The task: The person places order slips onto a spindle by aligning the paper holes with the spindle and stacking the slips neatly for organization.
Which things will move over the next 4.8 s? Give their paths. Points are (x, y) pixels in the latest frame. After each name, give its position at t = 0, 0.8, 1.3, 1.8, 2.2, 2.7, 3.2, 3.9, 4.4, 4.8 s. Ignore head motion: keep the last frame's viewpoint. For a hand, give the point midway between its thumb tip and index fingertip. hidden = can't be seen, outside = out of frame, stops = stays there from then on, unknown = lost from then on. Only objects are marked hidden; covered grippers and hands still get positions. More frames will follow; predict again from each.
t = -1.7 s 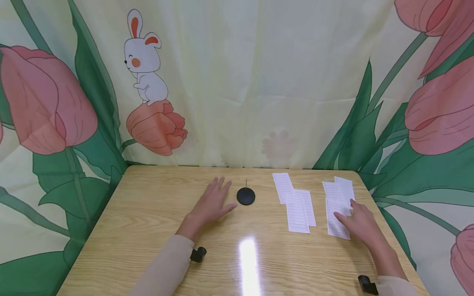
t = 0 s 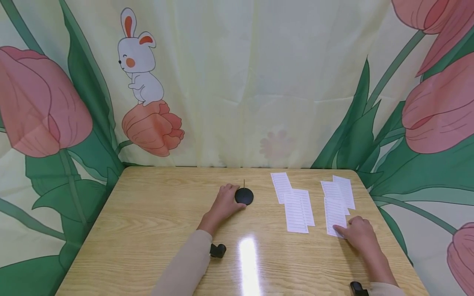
white order slip: (336, 217) (337, 218) (337, 218) (337, 218) (335, 218) (335, 216) (334, 206) (324, 190) (313, 180) (300, 178)
left hand: (246, 197) (245, 197) (245, 197) (245, 197) (245, 197) (246, 197) (245, 196) (242, 191) (240, 184) (239, 176)
right hand: (347, 227) (349, 229) (348, 229) (348, 229) (350, 226) (352, 221) (352, 212) (342, 195) (330, 184) (317, 181)

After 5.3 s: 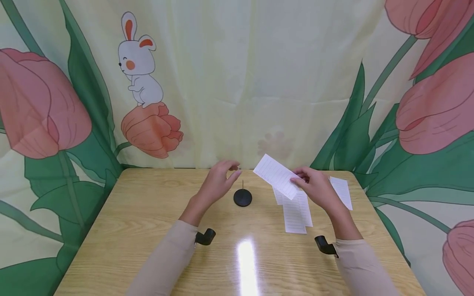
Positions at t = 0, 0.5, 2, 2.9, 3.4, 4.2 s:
white order slip: (278, 177) (266, 177) (264, 179) (263, 180) stops
right hand: (294, 179) (281, 177) (279, 176) (278, 179) (278, 181) (277, 184)

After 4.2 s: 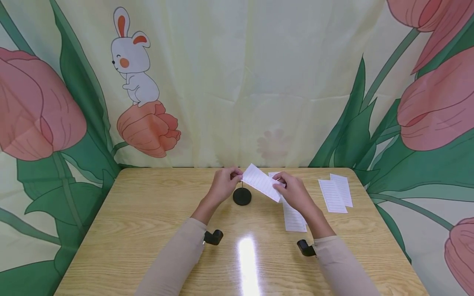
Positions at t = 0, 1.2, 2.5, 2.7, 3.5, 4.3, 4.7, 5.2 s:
white order slip: (263, 183) (258, 200) (258, 205) stops
left hand: (245, 177) (244, 190) (242, 189) (242, 189) (244, 196) stops
right hand: (276, 183) (271, 202) (281, 205) (289, 203) (336, 200) (346, 204) stops

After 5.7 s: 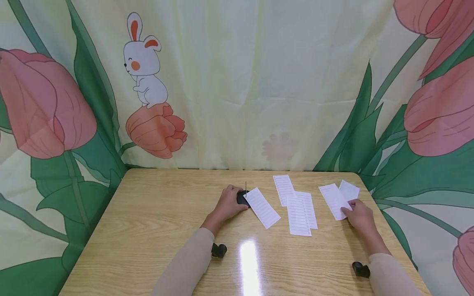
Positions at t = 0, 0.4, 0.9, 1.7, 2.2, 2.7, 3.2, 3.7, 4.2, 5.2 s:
white order slip: (335, 201) (336, 195) (330, 188) (309, 176) (285, 174) (274, 178) (269, 181) (267, 184) (268, 185) (267, 188)
left hand: (248, 199) (248, 199) (248, 198) (245, 184) (247, 170) (254, 169) (250, 172) (249, 175) (250, 177) (250, 179)
right hand: (351, 208) (353, 203) (346, 196) (324, 182) (301, 179) (288, 182) (282, 185) (281, 187) (281, 189) (281, 192)

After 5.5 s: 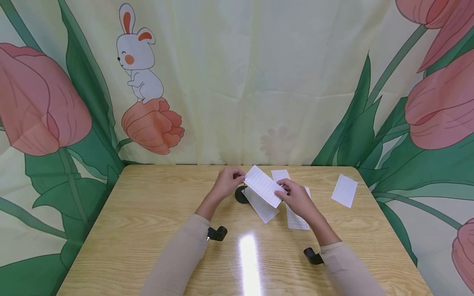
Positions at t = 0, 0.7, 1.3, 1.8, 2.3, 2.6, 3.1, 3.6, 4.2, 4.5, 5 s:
white order slip: (264, 187) (261, 196) (261, 200) (259, 203) stops
left hand: (248, 178) (248, 184) (247, 188) (246, 190) (246, 191) (246, 190) (244, 189) (245, 192) stops
right hand: (278, 190) (274, 201) (273, 207) (272, 207) (273, 209) (273, 211) (285, 209) (311, 201) (346, 195) (358, 196) (356, 200)

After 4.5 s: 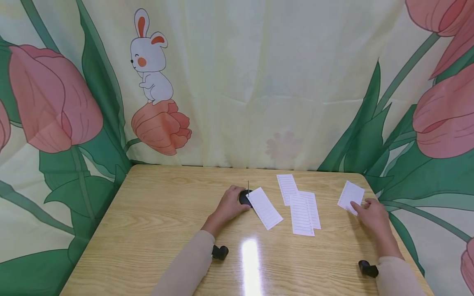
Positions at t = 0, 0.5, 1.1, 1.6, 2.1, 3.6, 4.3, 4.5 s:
white order slip: (351, 197) (351, 197) (351, 197) (351, 198) (353, 199) (341, 186) (320, 180) (313, 178)
right hand: (365, 203) (362, 207) (363, 208) (366, 208) (367, 208) (355, 197) (335, 189) (328, 187)

